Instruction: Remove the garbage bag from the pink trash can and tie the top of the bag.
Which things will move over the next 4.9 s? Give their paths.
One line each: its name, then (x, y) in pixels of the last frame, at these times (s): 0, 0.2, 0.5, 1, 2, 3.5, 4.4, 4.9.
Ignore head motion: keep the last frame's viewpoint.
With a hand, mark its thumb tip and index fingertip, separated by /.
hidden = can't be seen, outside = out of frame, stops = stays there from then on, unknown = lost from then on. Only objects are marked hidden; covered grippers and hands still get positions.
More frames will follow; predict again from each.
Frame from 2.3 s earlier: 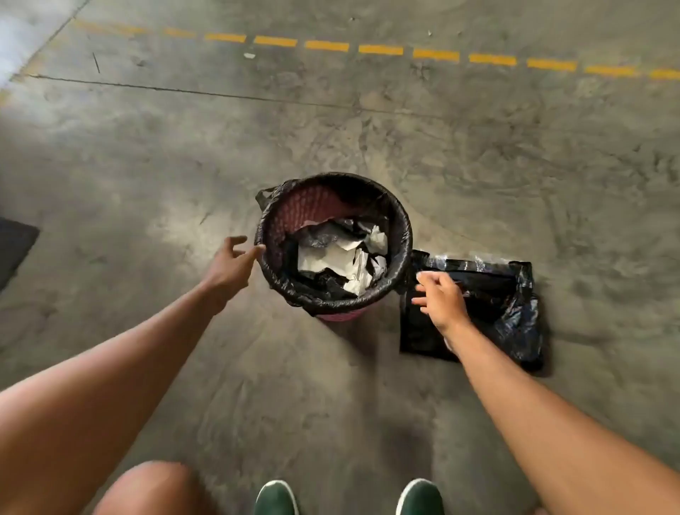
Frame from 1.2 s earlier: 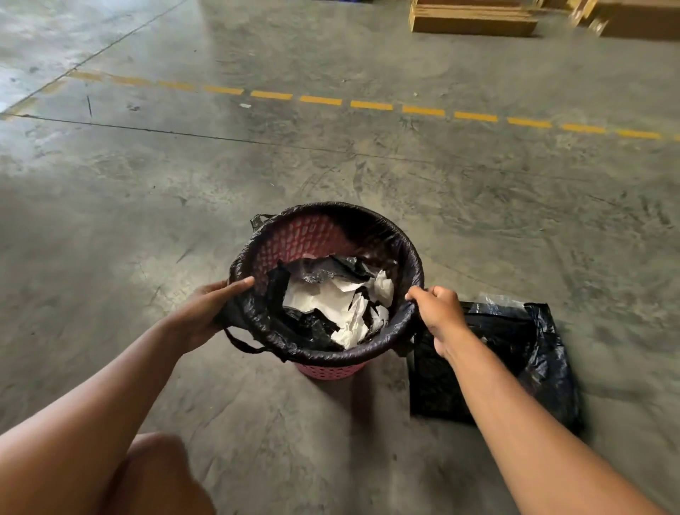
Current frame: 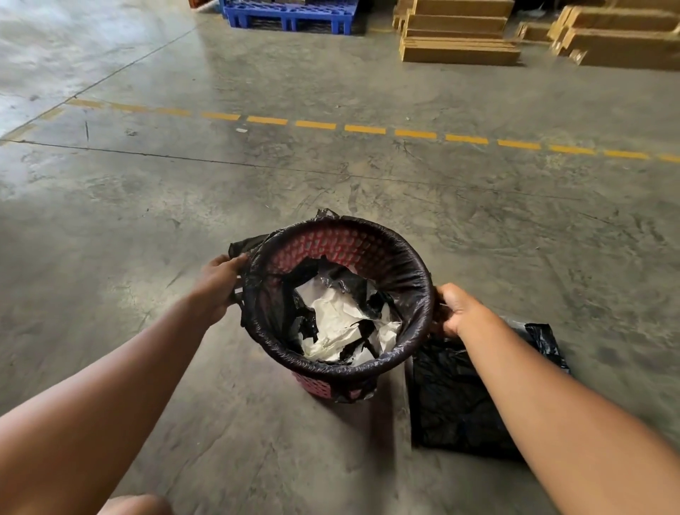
black garbage bag filled with paper waste: (336, 303) (339, 304) (343, 304) (340, 317) (342, 323) (391, 330) (403, 344) (406, 348)
pink plastic mesh trash can: (336, 315) (401, 344) stops
left hand: (248, 256)/(252, 258) (229, 250)/(231, 250) (269, 249)/(269, 257) (252, 268)/(244, 269) (210, 282)/(212, 281) (269, 237)/(278, 240) (419, 244)/(428, 222) (432, 278)/(443, 225)
right hand: (424, 296)/(421, 298) (447, 268)/(447, 268) (426, 261)/(439, 263) (451, 268)/(456, 276) (461, 291)/(461, 298) (497, 293)/(502, 307) (458, 224)/(461, 226) (474, 248)/(469, 232)

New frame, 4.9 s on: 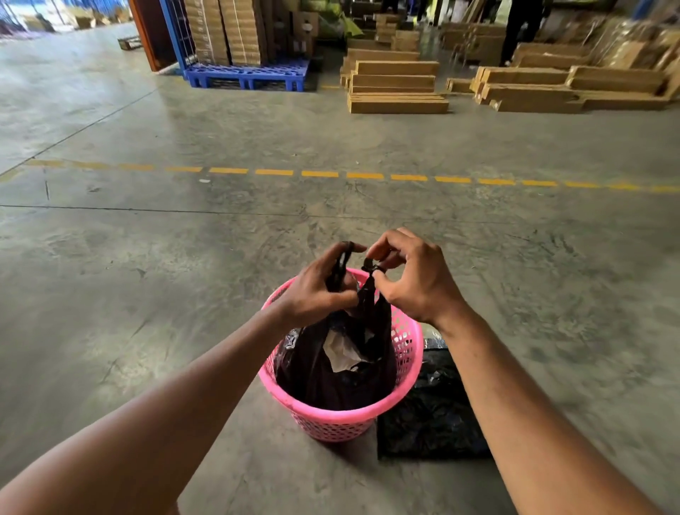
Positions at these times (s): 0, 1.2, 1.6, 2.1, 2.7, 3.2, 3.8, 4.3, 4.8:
black garbage bag filled with paper waste: (338, 354) (332, 356) (335, 363) (337, 362) (336, 363) (336, 362) (337, 359) (336, 362) (339, 369)
left hand: (356, 297)/(362, 256) (340, 272)/(359, 280) (350, 321)/(352, 318) (343, 315)/(343, 316) (313, 321)/(308, 333) (303, 316)/(313, 315) (320, 329)/(306, 346) (307, 343)/(290, 349) (346, 328)/(359, 316)
right hand: (378, 271)/(372, 261) (362, 325)/(361, 320) (376, 292)/(350, 263) (366, 282)/(359, 279) (363, 316)/(362, 315) (361, 327)/(360, 323) (365, 329)/(369, 328) (390, 336)/(386, 328) (371, 330)/(374, 326)

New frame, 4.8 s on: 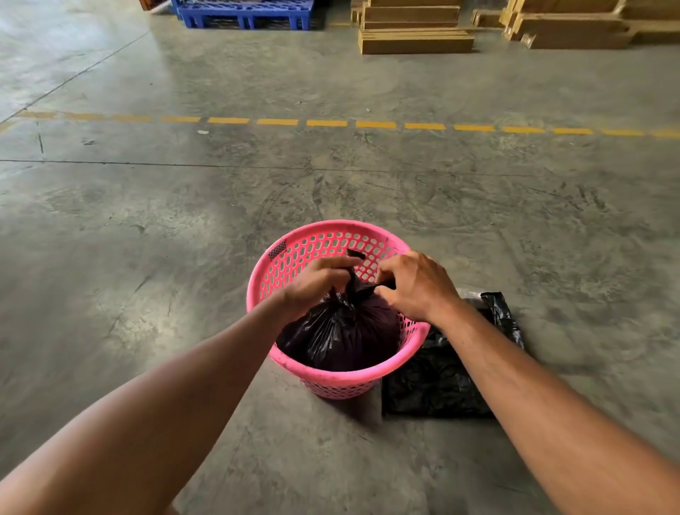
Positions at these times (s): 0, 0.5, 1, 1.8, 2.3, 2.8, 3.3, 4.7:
black garbage bag filled with paper waste: (340, 327) (341, 328) (340, 325) (330, 327) (332, 327) (335, 323) (336, 320) (257, 191)
left hand: (348, 284)/(363, 272) (351, 278)/(359, 295) (338, 269)/(346, 285) (345, 282)/(345, 272) (340, 285)/(341, 275) (323, 289)/(327, 280) (299, 296)/(303, 296) (181, 104)/(169, 105)
right hand: (376, 286)/(379, 282) (377, 289)/(362, 260) (389, 249)/(373, 268) (342, 305)/(354, 277) (360, 286)/(366, 280) (359, 281)/(361, 281) (383, 300)/(378, 296) (421, 294)/(427, 275)

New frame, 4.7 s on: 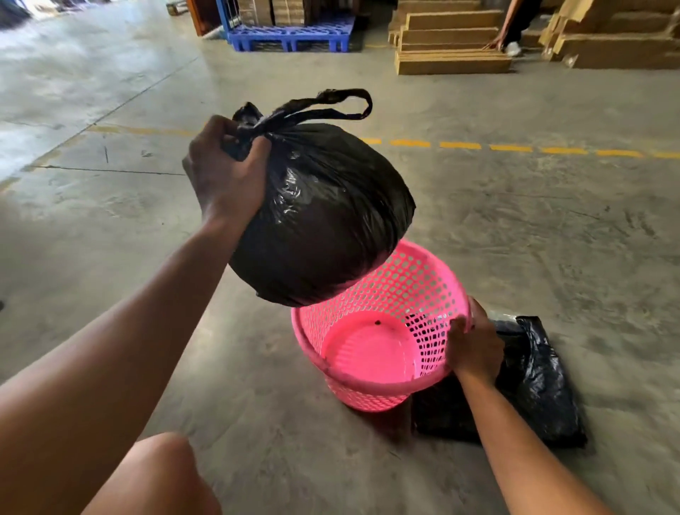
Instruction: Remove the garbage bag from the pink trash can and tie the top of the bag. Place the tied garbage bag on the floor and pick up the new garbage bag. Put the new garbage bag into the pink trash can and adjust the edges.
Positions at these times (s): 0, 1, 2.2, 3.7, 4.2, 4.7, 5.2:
black garbage bag filled with paper waste: (317, 210) (253, 370) stops
empty black garbage bag: (510, 382) (510, 382) (514, 382) outside (484, 145) (394, 200) (394, 301)
left hand: (259, 135)/(248, 135) (242, 277)/(226, 270) (441, 407)/(428, 417) (431, 241)/(423, 238) (300, 182)/(302, 180) (289, 119)/(304, 125) (319, 195)/(323, 192)
right hand: (459, 313)/(464, 295) (458, 310)/(466, 299) (556, 420)/(576, 426) (644, 232)/(656, 227) (566, 119)/(569, 143) (494, 132)/(485, 126) (473, 198)/(474, 195)

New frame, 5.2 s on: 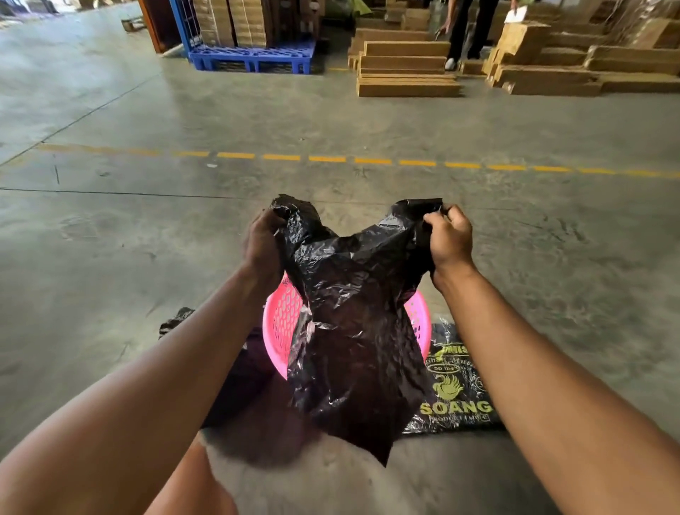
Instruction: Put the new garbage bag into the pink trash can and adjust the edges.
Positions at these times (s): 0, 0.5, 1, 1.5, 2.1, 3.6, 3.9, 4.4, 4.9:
empty black garbage bag: (354, 313) (350, 268) (349, 294) (345, 326) (351, 309) (332, 332) (338, 335) (352, 329) (358, 337)
left hand: (287, 218)/(291, 215) (291, 193)/(293, 172) (306, 237)/(312, 223) (297, 310)/(316, 319) (290, 270)/(283, 284) (321, 263)/(319, 259) (332, 318)/(330, 318) (321, 262)/(318, 259) (343, 296)/(344, 289)
right hand: (424, 217)/(425, 215) (430, 183)/(431, 173) (430, 222)/(433, 215) (400, 317)/(391, 311) (427, 301)/(431, 304) (369, 325)/(366, 312) (383, 330)/(379, 320) (399, 415)/(401, 390) (341, 396)/(326, 369)

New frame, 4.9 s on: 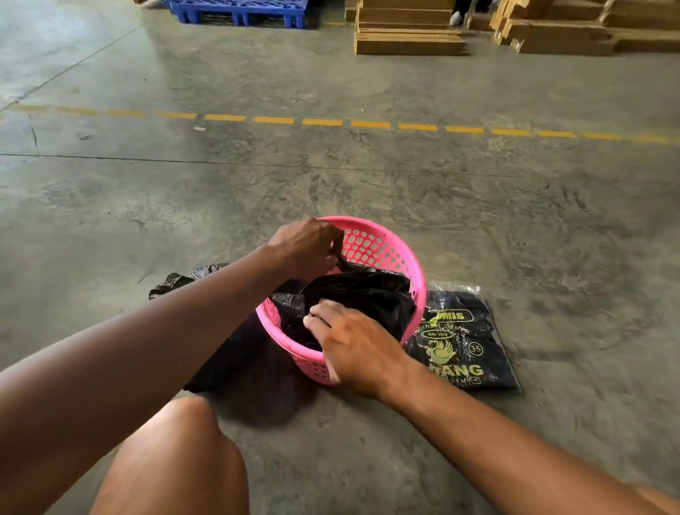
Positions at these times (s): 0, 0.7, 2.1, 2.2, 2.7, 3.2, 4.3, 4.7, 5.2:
empty black garbage bag: (351, 299) (335, 309) (343, 313) (344, 312) (340, 315) (338, 302) (340, 302) (339, 298) (339, 295)
left hand: (336, 258)/(337, 251) (329, 298)/(335, 272) (326, 366)/(305, 291) (321, 368)/(296, 291) (286, 343)/(260, 305) (253, 275)/(255, 277) (265, 267)/(260, 260) (275, 236)/(264, 245) (284, 222)/(272, 233)
right hand: (333, 357)/(318, 331) (366, 308)/(368, 292) (389, 330)/(391, 286) (398, 343)/(412, 285) (422, 314)/(424, 306) (438, 292)/(419, 291) (416, 258)/(418, 257) (406, 239)/(409, 241) (396, 235)/(401, 242)

